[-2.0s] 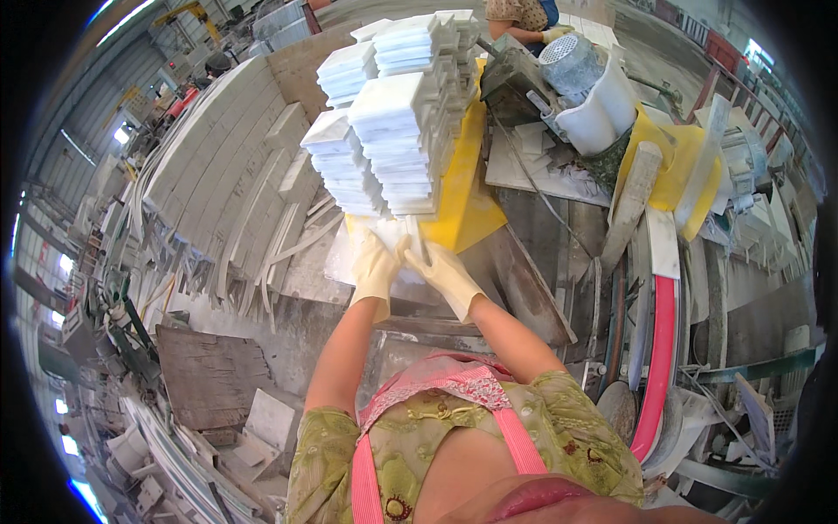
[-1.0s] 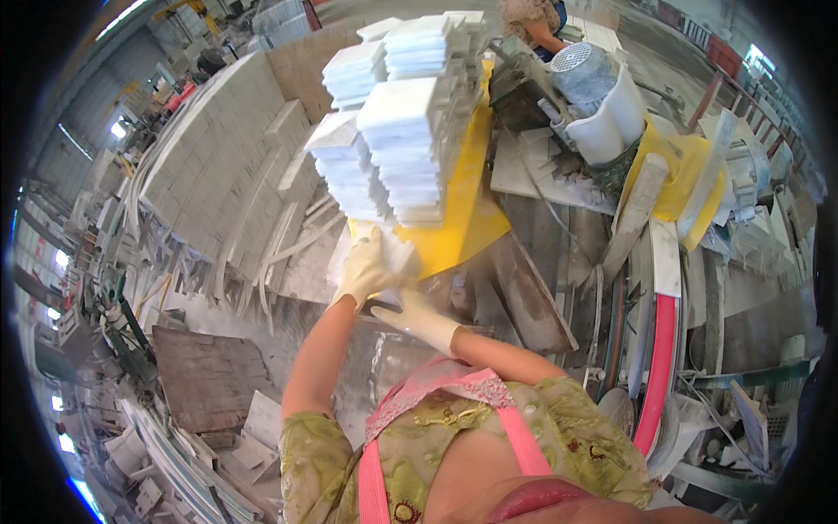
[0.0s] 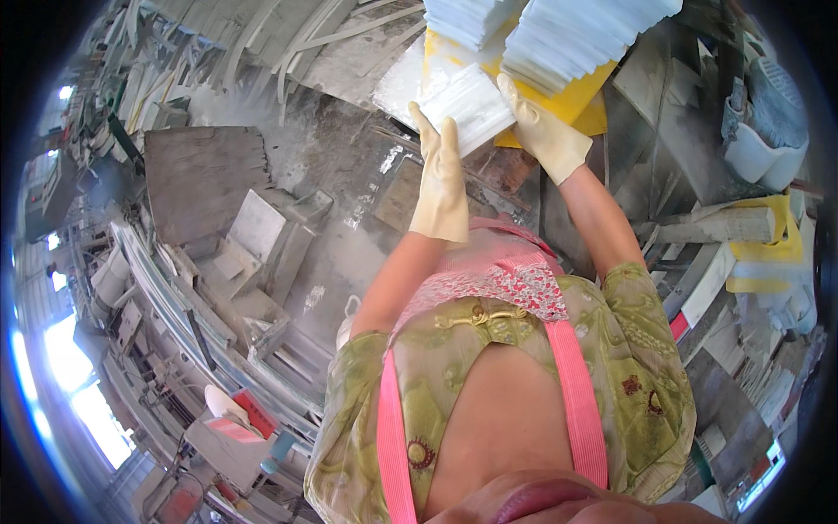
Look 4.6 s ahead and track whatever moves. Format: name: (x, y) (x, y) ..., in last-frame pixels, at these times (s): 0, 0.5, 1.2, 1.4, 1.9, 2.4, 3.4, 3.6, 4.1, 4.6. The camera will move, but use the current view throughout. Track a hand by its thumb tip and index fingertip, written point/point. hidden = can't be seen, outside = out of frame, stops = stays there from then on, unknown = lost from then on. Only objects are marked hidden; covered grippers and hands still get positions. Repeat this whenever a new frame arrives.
stack of white square marble tiles: (466, 110) (453, 106) (455, 110) (453, 109) (459, 115) (447, 103) (448, 108) (443, 102) (442, 103) (451, 96)
left hand: (449, 120)/(417, 107) (435, 130)/(413, 110) (428, 119)/(407, 98) (428, 120)/(406, 98) (428, 121)/(407, 101) (460, 138)/(395, 80) (459, 151)/(420, 64) (459, 145)/(422, 63) (468, 147)/(424, 64) (476, 130)/(444, 65)
right hand: (506, 89)/(491, 77) (491, 91)/(478, 68) (492, 90)/(471, 70) (490, 93)/(470, 72) (487, 99)/(466, 78) (485, 110)/(470, 82) (471, 111)/(460, 81) (466, 107)/(455, 80) (460, 111)/(448, 83) (474, 91)/(461, 72)

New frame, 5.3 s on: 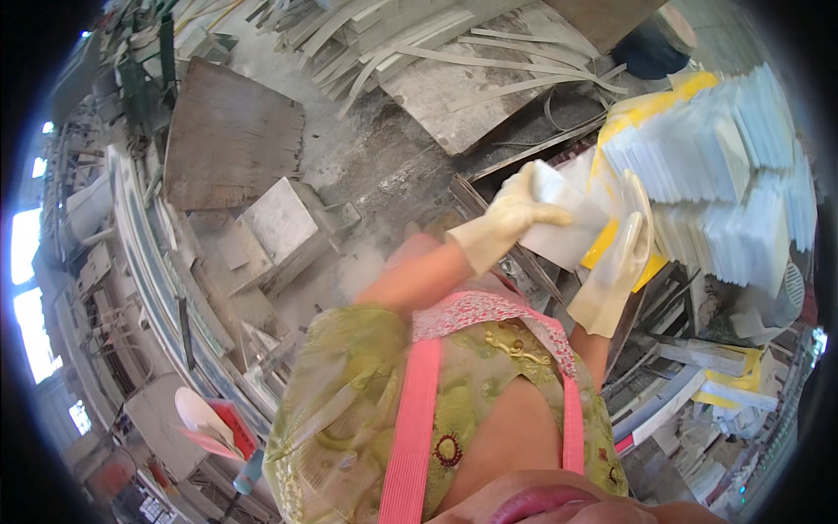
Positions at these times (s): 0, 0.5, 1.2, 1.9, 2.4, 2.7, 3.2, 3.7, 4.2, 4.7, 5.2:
stack of white square marble tiles: (563, 214) (366, 112) (425, 23) (463, 16) (465, 9) (466, 7) (457, 3) stops
left hand: (566, 222)/(533, 165) (358, 96)/(351, 93) (413, 29)/(435, 5) (455, 12)/(477, 8) (463, 5)/outside (466, 1)/outside outside outside outside outside outside
right hand: (637, 211)/(631, 181) (508, 97)/(496, 94) (468, 121)/(464, 130) (435, 126)/(428, 138) (435, 130)/(429, 139) (445, 115)/(440, 123) (491, 13)/(485, 27) (485, 3)/(482, 16) (480, 16)/(478, 30) stops

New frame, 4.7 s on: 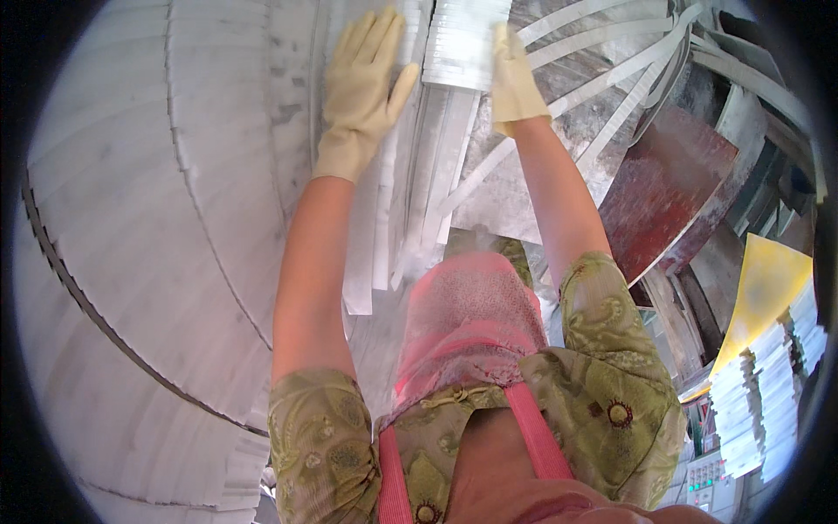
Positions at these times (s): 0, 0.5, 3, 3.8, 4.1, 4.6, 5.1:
small bunch of white marble tiles: hidden hidden hidden (717, 373) (713, 376) (719, 365) (733, 382)
left hand: (414, 68)/(399, 22) (415, 66)/(401, 20) (709, 409)/(709, 398) (721, 397)/(721, 387) (722, 403)/(723, 393) (712, 408)/(715, 396) (704, 401)/(707, 387)
right hand: (503, 31)/(503, 29) (490, 30)/(489, 30) (660, 372)/(659, 367) (697, 387)/(707, 385) (706, 382)/(717, 383) (711, 368)/(725, 371) (728, 402)/(734, 388)

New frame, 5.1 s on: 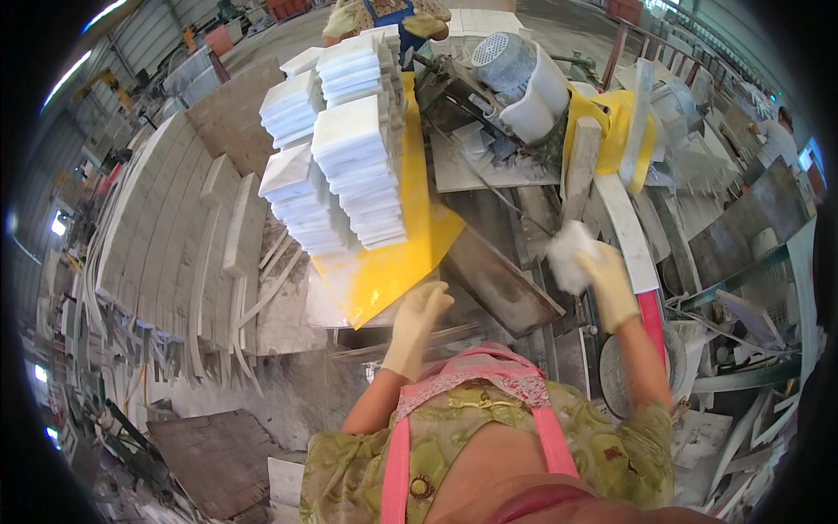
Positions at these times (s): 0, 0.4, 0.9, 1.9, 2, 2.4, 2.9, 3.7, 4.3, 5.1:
small bunch of white marble tiles: (571, 254) (369, 276) (347, 289) (338, 286) (338, 286) (337, 286) (338, 285) (345, 290) (348, 282) (340, 290)
small bunch of white marble tiles: hidden hidden hidden (642, 296) (641, 296) (644, 276) (630, 249) (423, 270) (367, 292) hidden
left hand: (439, 294)/(444, 289) (362, 270)/(365, 285) (362, 281)/(346, 280) (352, 279)/(328, 276) (351, 281)/(327, 278) (350, 282)/(327, 277) (353, 282)/(328, 281) (355, 284)/(344, 291) (364, 273)/(351, 292) (355, 289)/(325, 287)
right hand: (582, 260)/(581, 249) (363, 278)/(373, 280) (487, 280)/(480, 262) (634, 320)/(636, 279) (633, 316)/(635, 278) (638, 294)/(643, 270) (627, 268)/(625, 244) (415, 264)/(407, 254) (358, 316)/(358, 274) (608, 212)/(621, 200)

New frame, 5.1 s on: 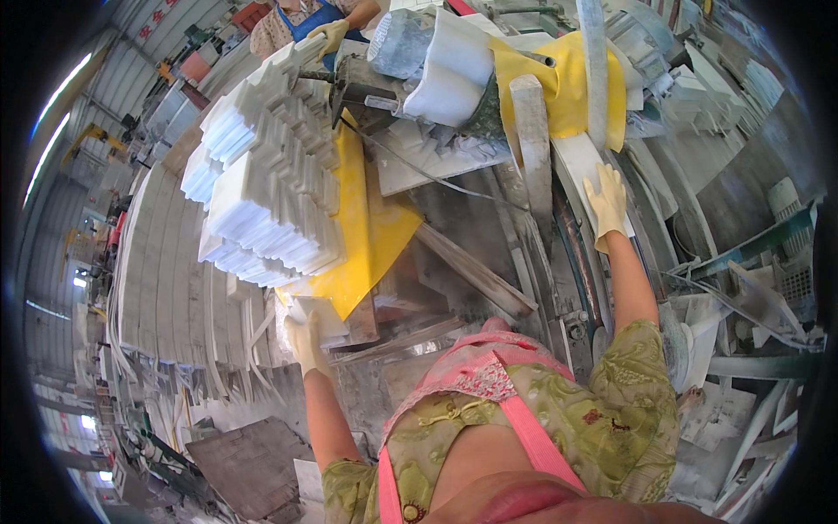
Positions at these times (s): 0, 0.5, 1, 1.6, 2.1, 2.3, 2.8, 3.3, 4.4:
small bunch of white marble tiles: hidden hidden hidden (617, 238) (615, 228) (610, 212) (595, 200) (511, 204) hidden
left hand: (315, 312)/(292, 313) (311, 317)/(289, 317) (313, 316)/(288, 316) (311, 309)/(297, 305) (309, 312)/(294, 307) (309, 311)/(295, 304) (306, 316)/(294, 312) (324, 303)/(312, 301) (315, 303)/(299, 305)
right hand: (584, 180)/(599, 163) (563, 165)/(579, 147) (574, 179)/(582, 156) (618, 250)/(620, 214) (613, 242)/(618, 213) (601, 226)/(603, 197) (595, 217)/(584, 182) (512, 193)/(518, 197) (549, 162)/(558, 159)

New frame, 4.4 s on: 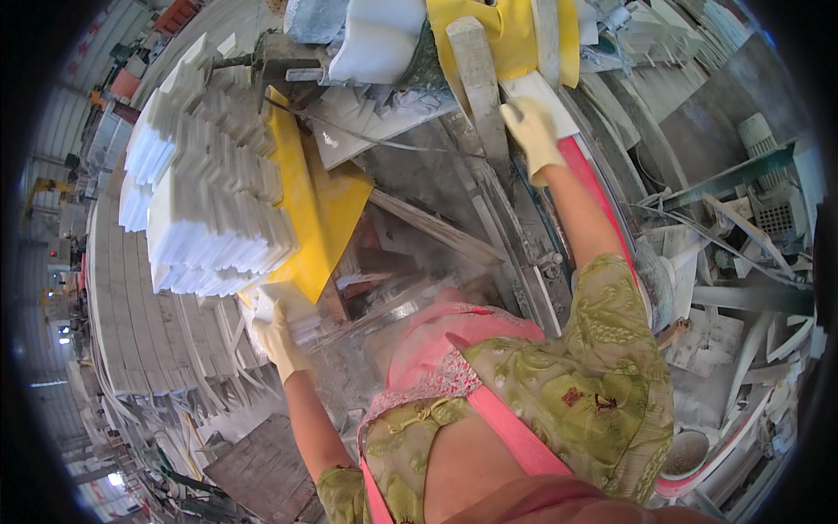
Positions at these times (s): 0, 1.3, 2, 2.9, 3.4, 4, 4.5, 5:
small bunch of white marble tiles: (550, 114) (568, 160) (551, 126) (542, 113) (530, 93) (358, 223) (300, 279) (288, 298)
right hand: (500, 106)/(509, 102) (581, 193)/(578, 154) (553, 146)/(546, 120) (537, 131)/(527, 106) (521, 97)/(523, 95) (378, 204)/(360, 198) (312, 282)/(297, 246) (309, 318)/(293, 279)

